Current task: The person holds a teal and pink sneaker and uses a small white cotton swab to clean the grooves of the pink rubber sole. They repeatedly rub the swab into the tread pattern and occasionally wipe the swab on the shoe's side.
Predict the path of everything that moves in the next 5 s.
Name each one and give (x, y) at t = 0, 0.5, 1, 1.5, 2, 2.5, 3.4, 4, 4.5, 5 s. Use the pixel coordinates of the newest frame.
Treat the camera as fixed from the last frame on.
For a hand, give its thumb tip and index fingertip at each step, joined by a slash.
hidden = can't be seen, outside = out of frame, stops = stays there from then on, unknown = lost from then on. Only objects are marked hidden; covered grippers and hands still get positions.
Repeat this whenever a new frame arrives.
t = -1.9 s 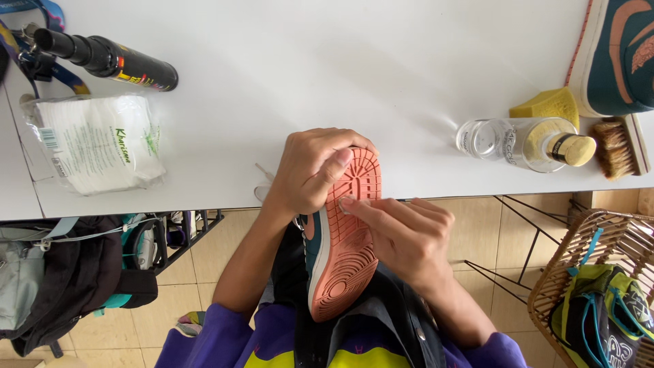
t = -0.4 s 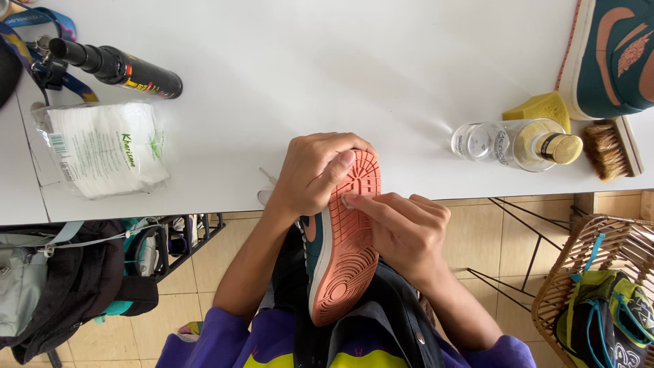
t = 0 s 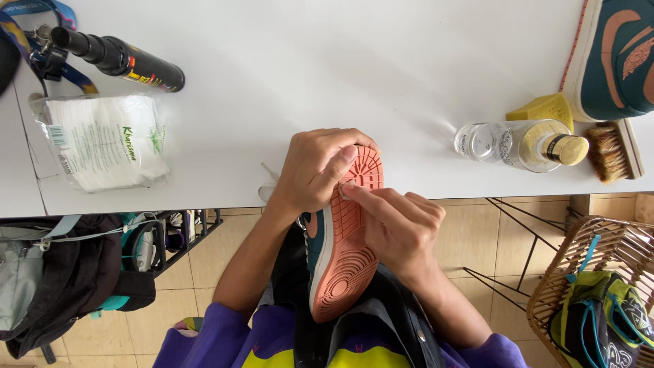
teal and pink sneaker: (343, 237) (342, 238) (340, 243) (338, 268) (339, 281) (338, 278) (336, 278) (337, 274) stops
small white cotton wad: (345, 189) (345, 201) (340, 198) (334, 222) (333, 243) (332, 237) (332, 242) (338, 237) (338, 234) (333, 240)
left hand: (355, 150)/(378, 148) (357, 151)/(378, 150) (349, 156)/(374, 151) (336, 182)/(368, 175) (342, 204)/(371, 189) (339, 203)/(367, 189) (342, 207)/(363, 195) stops
right hand: (369, 191)/(346, 190) (372, 198)/(345, 203) (369, 199)/(341, 200) (364, 222)/(340, 225) (358, 246)/(337, 248) (360, 240)/(336, 242) (360, 240)/(338, 246) (361, 238)/(340, 242) (362, 234)/(344, 239) (359, 235)/(335, 242)

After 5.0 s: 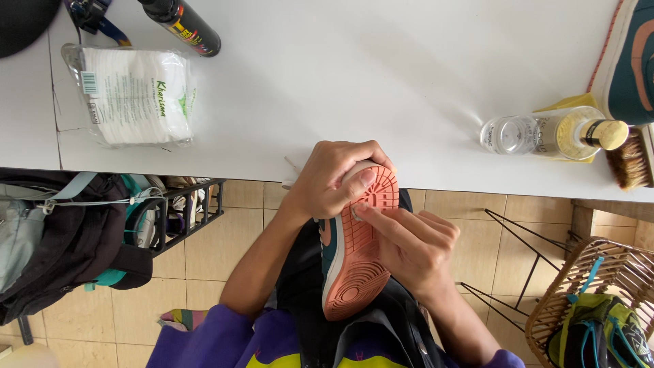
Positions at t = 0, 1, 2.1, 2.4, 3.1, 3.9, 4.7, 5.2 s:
small white cotton wad: (358, 212) (358, 203) (358, 208) (358, 203) (356, 200) (366, 199) (364, 201) (357, 202)
left hand: (375, 176)/(389, 172) (375, 170)/(389, 171) (367, 156)/(390, 170) stops
right hand: (385, 210)/(360, 214) (383, 200)/(359, 203) (385, 208)/(360, 211) (386, 204)/(359, 206) (385, 198)/(359, 199) (391, 200)/(371, 203) (384, 200)/(366, 201) (382, 203)/(359, 204)

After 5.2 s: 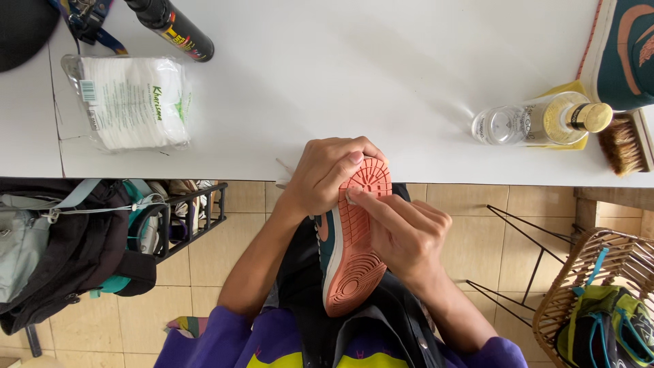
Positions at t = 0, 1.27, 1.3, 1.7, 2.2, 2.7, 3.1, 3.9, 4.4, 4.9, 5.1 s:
small white cotton wad: (352, 195) (352, 191) (350, 190) (363, 195) (370, 194) (352, 188) (364, 190) (358, 188) (359, 187) (356, 189) (350, 185)
right hand: (376, 196)/(354, 197) (377, 192)/(355, 195) (375, 189)/(354, 193) (386, 195)/(368, 200) (392, 195)/(374, 198) (375, 188)/(355, 191) (384, 193)/(367, 194) (384, 192)/(363, 195) (378, 186)/(362, 188) (380, 187)/(357, 191) (376, 182)/(351, 186)

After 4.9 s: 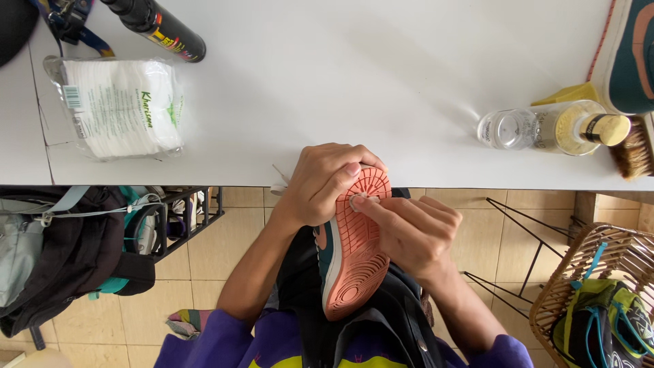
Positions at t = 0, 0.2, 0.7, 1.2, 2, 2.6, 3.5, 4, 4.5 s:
small white cotton wad: (357, 202) (351, 198) (359, 200) (363, 198) (360, 197) (348, 196) (362, 197) (348, 191) (352, 210)
right hand: (382, 200)/(358, 204) (378, 195)/(351, 199) (389, 197)/(359, 199) (389, 195)/(365, 201) (385, 189)/(362, 197) (374, 189)/(351, 196) (380, 191)/(362, 199) (375, 188)/(353, 191) (376, 204)/(347, 208)

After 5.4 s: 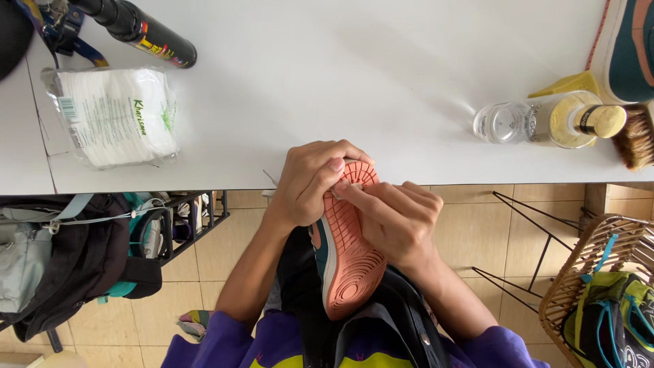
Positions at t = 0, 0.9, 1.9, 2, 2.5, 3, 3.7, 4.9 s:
teal and pink sneaker: (348, 241) (348, 237) (348, 236) (348, 235) (345, 237) (345, 240) (344, 257) (340, 275)
small white cotton wad: (339, 190) (367, 190) (348, 189) (358, 192) (392, 176) (381, 186) (379, 182) (353, 208)
left hand: (339, 159)/(371, 160) (343, 162)/(374, 165) (341, 162)/(370, 164) (342, 160)/(374, 160) (384, 179)/(391, 172) (378, 190)/(369, 179) (372, 190)/(374, 181) (346, 176)/(352, 206)
right hand: (365, 190)/(341, 191) (386, 187)/(362, 186) (372, 185)/(351, 189) (375, 185)/(362, 185) (394, 173)/(394, 168) (385, 183)/(388, 179) (401, 183)/(390, 192) (347, 210)/(349, 210)

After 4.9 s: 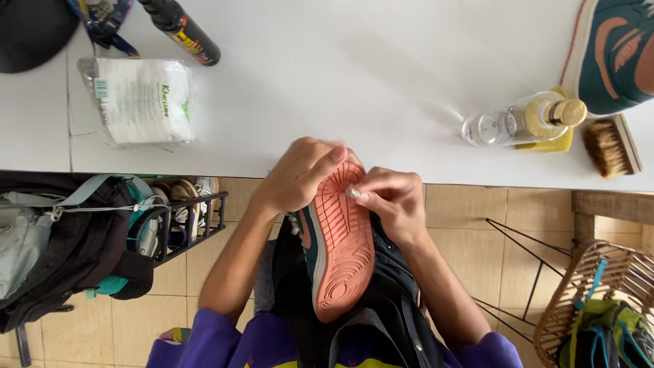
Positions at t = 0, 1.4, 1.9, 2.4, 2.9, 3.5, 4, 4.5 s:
teal and pink sneaker: (339, 241) (345, 238) (345, 235) (345, 232) (347, 233) (349, 233) stops
left hand: (349, 142)/(352, 184) (351, 145)/(371, 186) (355, 143)/(372, 185) (359, 142)/(374, 185) (356, 142)/(373, 185) (356, 144)/(377, 182) (356, 146)/(373, 185) (365, 142)/(374, 187)
right hand: (347, 194)/(349, 194) (375, 187)/(351, 191) (376, 190)/(350, 193) (376, 183)/(353, 185) (381, 184)/(361, 190) (383, 183)/(357, 188) (382, 191)/(354, 186) (387, 181)/(362, 184)

